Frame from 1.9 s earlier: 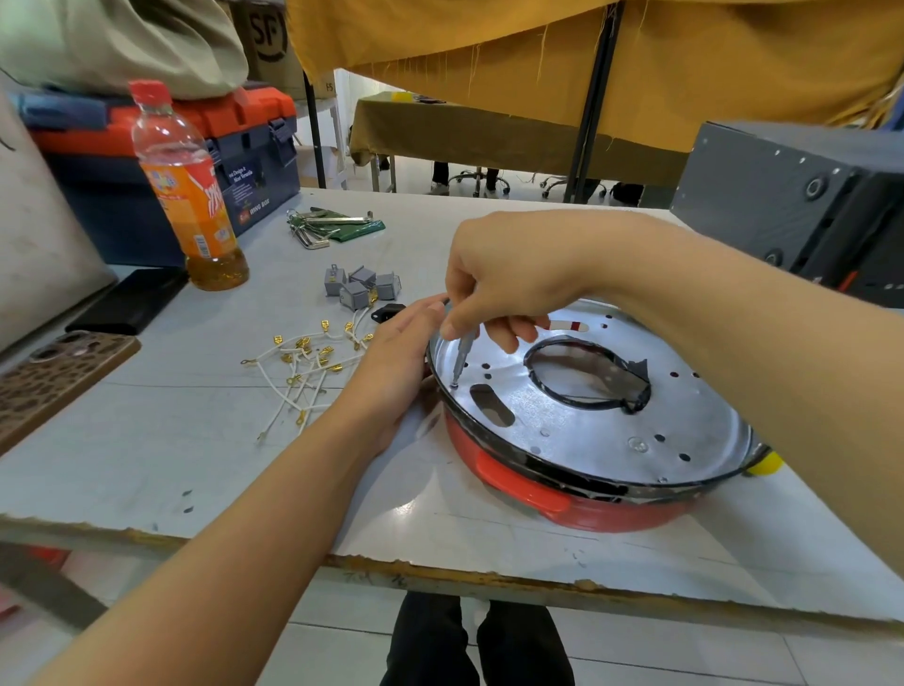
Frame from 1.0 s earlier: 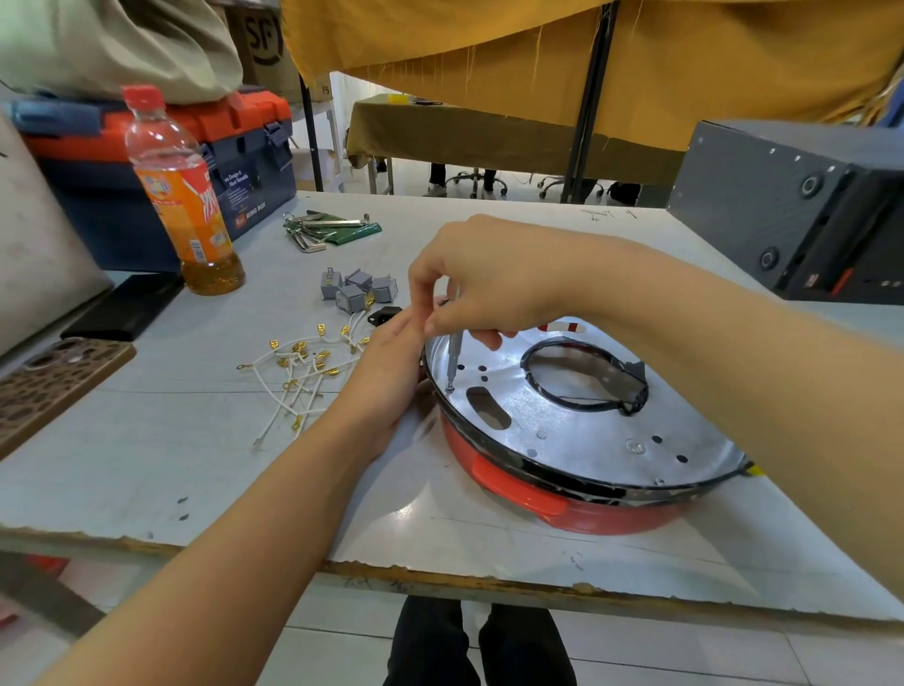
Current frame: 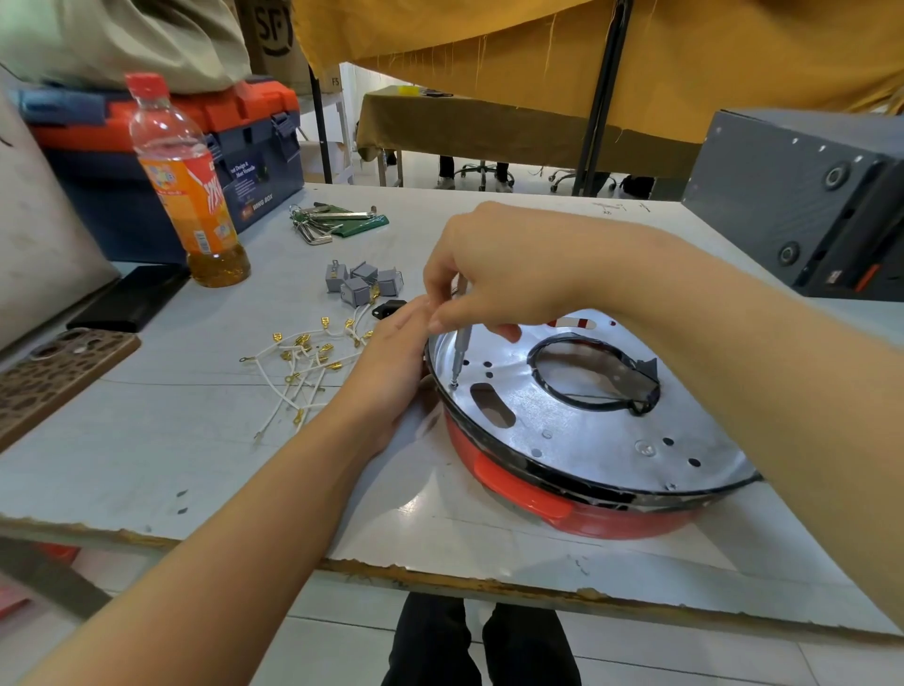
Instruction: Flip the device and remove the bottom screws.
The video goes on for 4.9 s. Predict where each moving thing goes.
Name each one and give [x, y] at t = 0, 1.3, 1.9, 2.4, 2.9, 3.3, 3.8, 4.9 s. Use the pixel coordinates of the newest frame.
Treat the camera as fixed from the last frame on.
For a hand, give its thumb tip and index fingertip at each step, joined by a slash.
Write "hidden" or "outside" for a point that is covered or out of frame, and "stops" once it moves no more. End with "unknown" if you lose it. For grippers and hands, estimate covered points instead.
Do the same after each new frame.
slim gray screwdriver: [463, 328] [467, 331] [472, 328] [471, 327] [474, 327] [478, 326] [484, 322] [484, 317]
left hand: [451, 301]/[481, 313] [453, 309]/[478, 310] [452, 307]/[479, 303] [453, 308]/[478, 311] [464, 345]/[477, 348] [458, 359]/[462, 360] [458, 364]/[467, 367] [464, 373]/[459, 365]
right hand: [427, 310]/[444, 325] [426, 298]/[453, 314] [426, 301]/[461, 314] [439, 325]/[450, 321] [448, 331]/[452, 327] [444, 310]/[469, 326] [467, 312]/[472, 319] [468, 321]/[470, 314]

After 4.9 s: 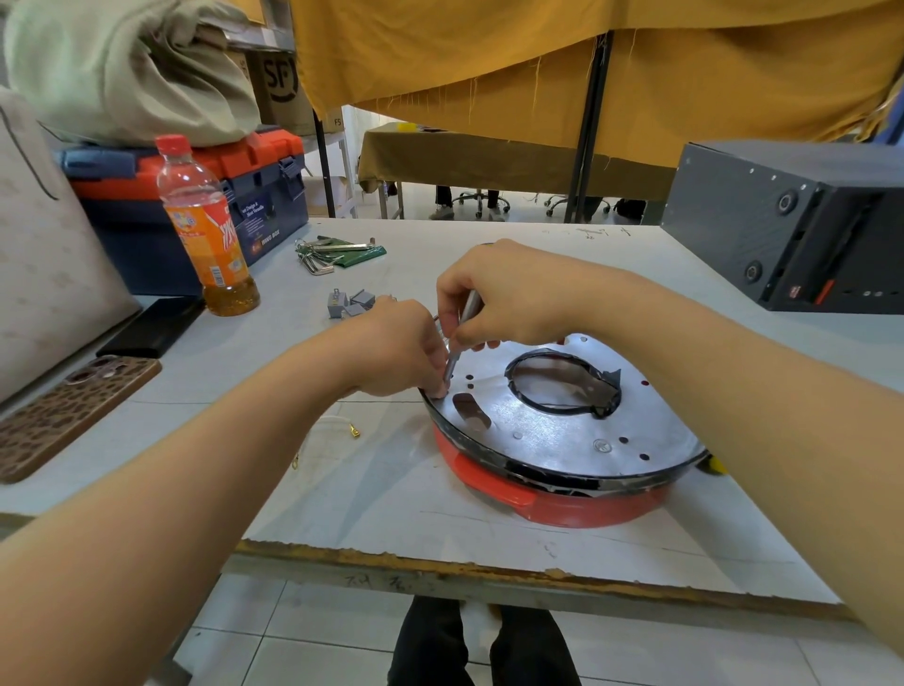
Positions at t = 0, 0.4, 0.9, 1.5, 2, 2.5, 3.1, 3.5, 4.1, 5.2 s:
round red cooker base with metal plate: [566, 416] [566, 416] [566, 416] [566, 416] [566, 416] [566, 411] [567, 383] [569, 345] [558, 351] [548, 366]
slim gray screwdriver: [462, 335] [458, 341] [458, 344] [459, 343] [472, 330] [515, 312] [527, 341] [530, 321] [525, 327] [515, 348]
small silver screw: [442, 393] [440, 393] [440, 393] [440, 393] [444, 388] [459, 404] [476, 423] [488, 436] [483, 436] [367, 375]
left hand: [448, 385]/[444, 379] [439, 377]/[444, 378] [439, 376]/[446, 380] [440, 376]/[447, 383] [448, 379]/[452, 381] [432, 358]/[421, 324] [411, 334]/[422, 347] [440, 301]/[446, 326] [478, 434]/[487, 427] [355, 371]/[370, 363]
right hand: [448, 339]/[449, 333] [441, 325]/[456, 333] [442, 328]/[457, 339] [450, 328]/[456, 340] [456, 330]/[457, 333] [492, 319]/[500, 316] [489, 355]/[558, 361] [499, 333]/[538, 341] [495, 333]/[533, 349] [484, 357]/[528, 367]

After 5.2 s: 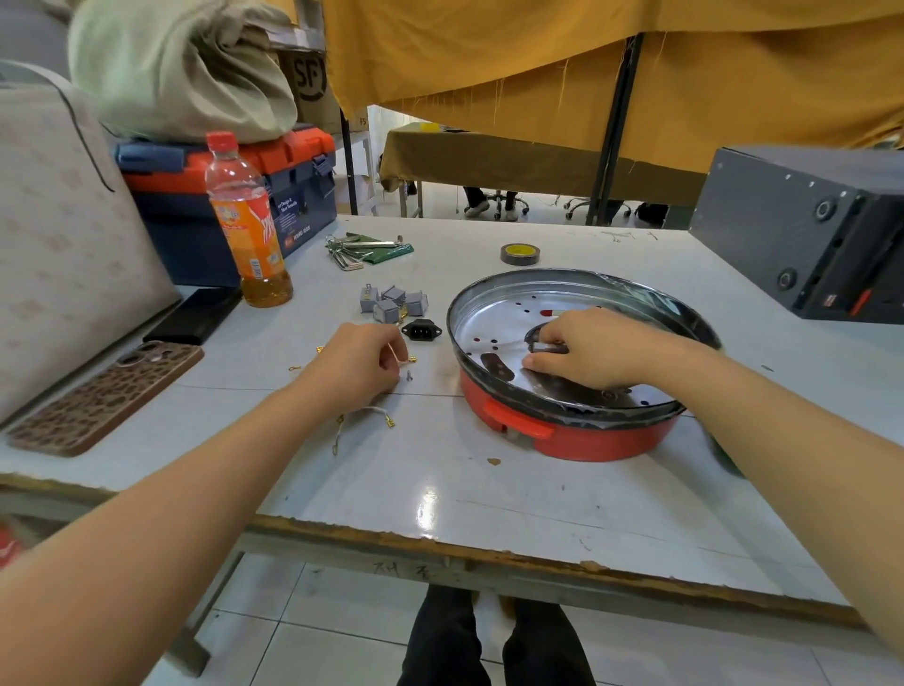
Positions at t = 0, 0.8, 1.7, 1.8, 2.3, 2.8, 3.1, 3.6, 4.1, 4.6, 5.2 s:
round red cooker base with metal plate: [582, 365] [574, 373] [591, 411] [588, 405] [589, 400] [604, 407] stops
slim gray screwdriver: [548, 347] [537, 343] [551, 325] [541, 336] [532, 338] [514, 341] [518, 343] [503, 339] [498, 339] stops
left hand: [389, 364]/[403, 357] [459, 326]/[442, 340] [461, 343]/[467, 330] [460, 335]/[471, 321] [464, 336]/[470, 307] [473, 338]/[480, 320] [476, 337]/[488, 317] [474, 339]/[490, 321] [474, 336]/[492, 322] [479, 329]/[498, 320] [479, 337]/[497, 331]
right hand: [517, 354]/[561, 366] [524, 358]/[560, 362] [525, 302]/[529, 344] [518, 320]/[518, 353] [505, 353]/[507, 354] [493, 349]/[497, 356] [497, 351]/[502, 358] [476, 348]/[497, 358] [477, 344]/[483, 360] [477, 346]/[485, 364] [479, 359]/[494, 344]

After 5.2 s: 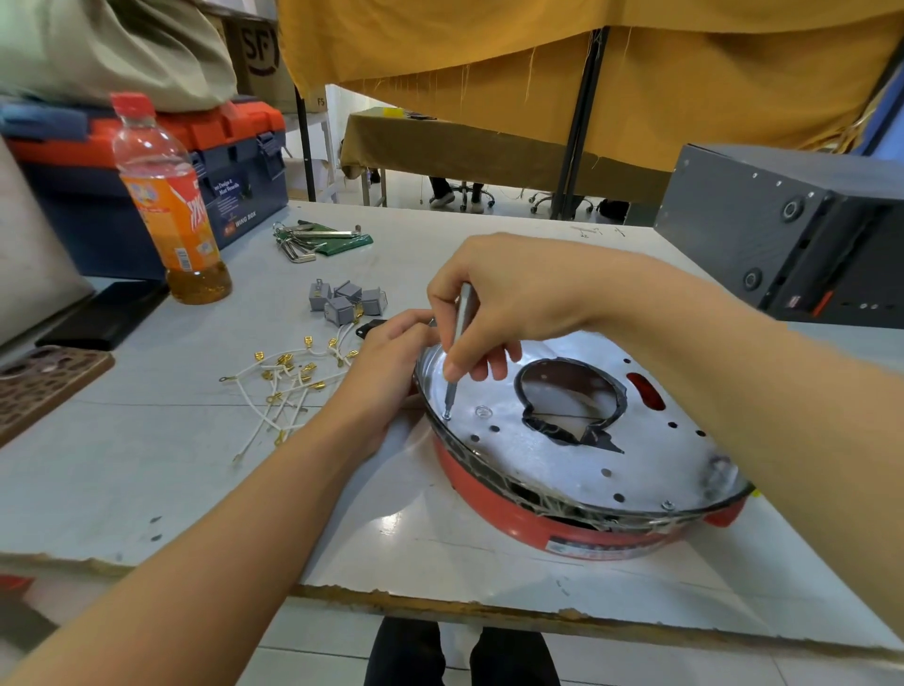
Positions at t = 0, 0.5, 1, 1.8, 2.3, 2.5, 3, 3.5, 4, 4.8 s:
left hand: [442, 343]/[464, 336] [446, 337]/[457, 346] [443, 337]/[462, 342] [442, 335]/[461, 334] [445, 332]/[463, 341] [448, 335]/[462, 340] [443, 334]/[465, 337] [449, 326]/[477, 347] [444, 332]/[482, 344] [444, 333]/[473, 339]
right hand: [442, 372]/[459, 354] [415, 336]/[448, 364] [420, 328]/[441, 371] [433, 332]/[444, 351] [439, 336]/[445, 359] [448, 347]/[448, 367] [430, 338]/[454, 355] [426, 329]/[412, 336] [415, 337]/[418, 347] [413, 331]/[400, 342]

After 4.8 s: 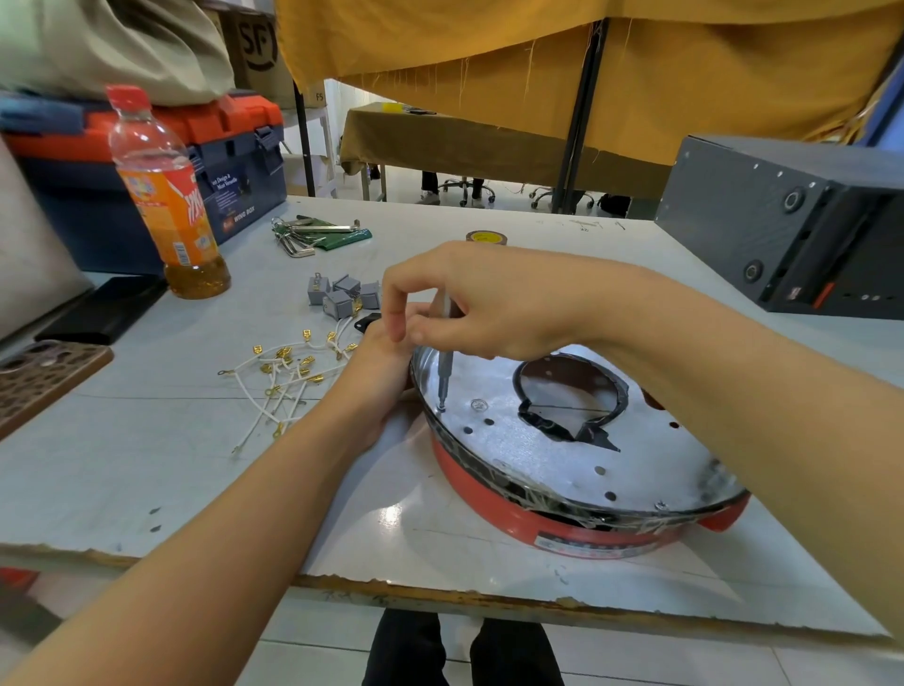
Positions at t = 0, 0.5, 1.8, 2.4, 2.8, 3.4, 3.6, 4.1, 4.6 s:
right hand: [410, 322]/[397, 332] [415, 305]/[420, 318] [412, 333]/[400, 332] [404, 333]/[400, 338] [409, 339]/[418, 339] [408, 335]/[421, 334] [405, 330]/[408, 334] [401, 322]/[412, 331] [410, 327]/[430, 339]

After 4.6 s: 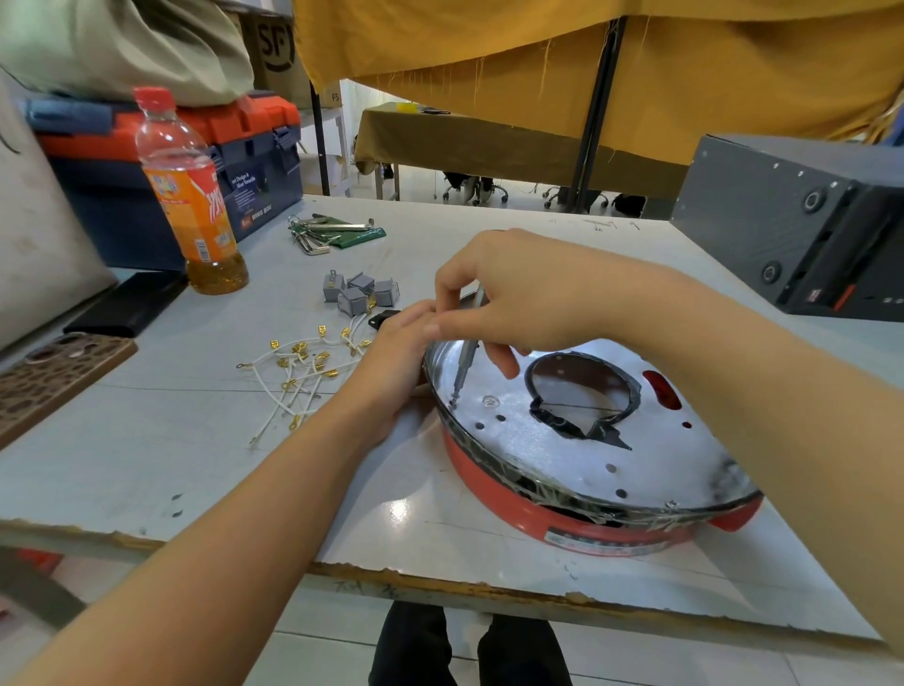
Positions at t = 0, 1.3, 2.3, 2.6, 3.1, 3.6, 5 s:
slim gray screwdriver: [470, 341] [485, 339] [492, 332] [498, 312] [520, 240] [520, 339] [506, 312]
small silver screw: [452, 405] [457, 399] [460, 391] [463, 367] [461, 302] [369, 360] hidden
left hand: [451, 323]/[467, 334] [456, 380]/[452, 379] [468, 395]/[457, 386] [469, 377]/[472, 375] [456, 305]/[468, 302] [364, 351]/[377, 355] [413, 346]/[428, 354]
right hand: [424, 324]/[444, 335] [452, 328]/[473, 346] [479, 339]/[473, 343] [470, 326]/[482, 321] [498, 217]/[500, 236] [494, 358]/[488, 361] [471, 321]/[486, 351]

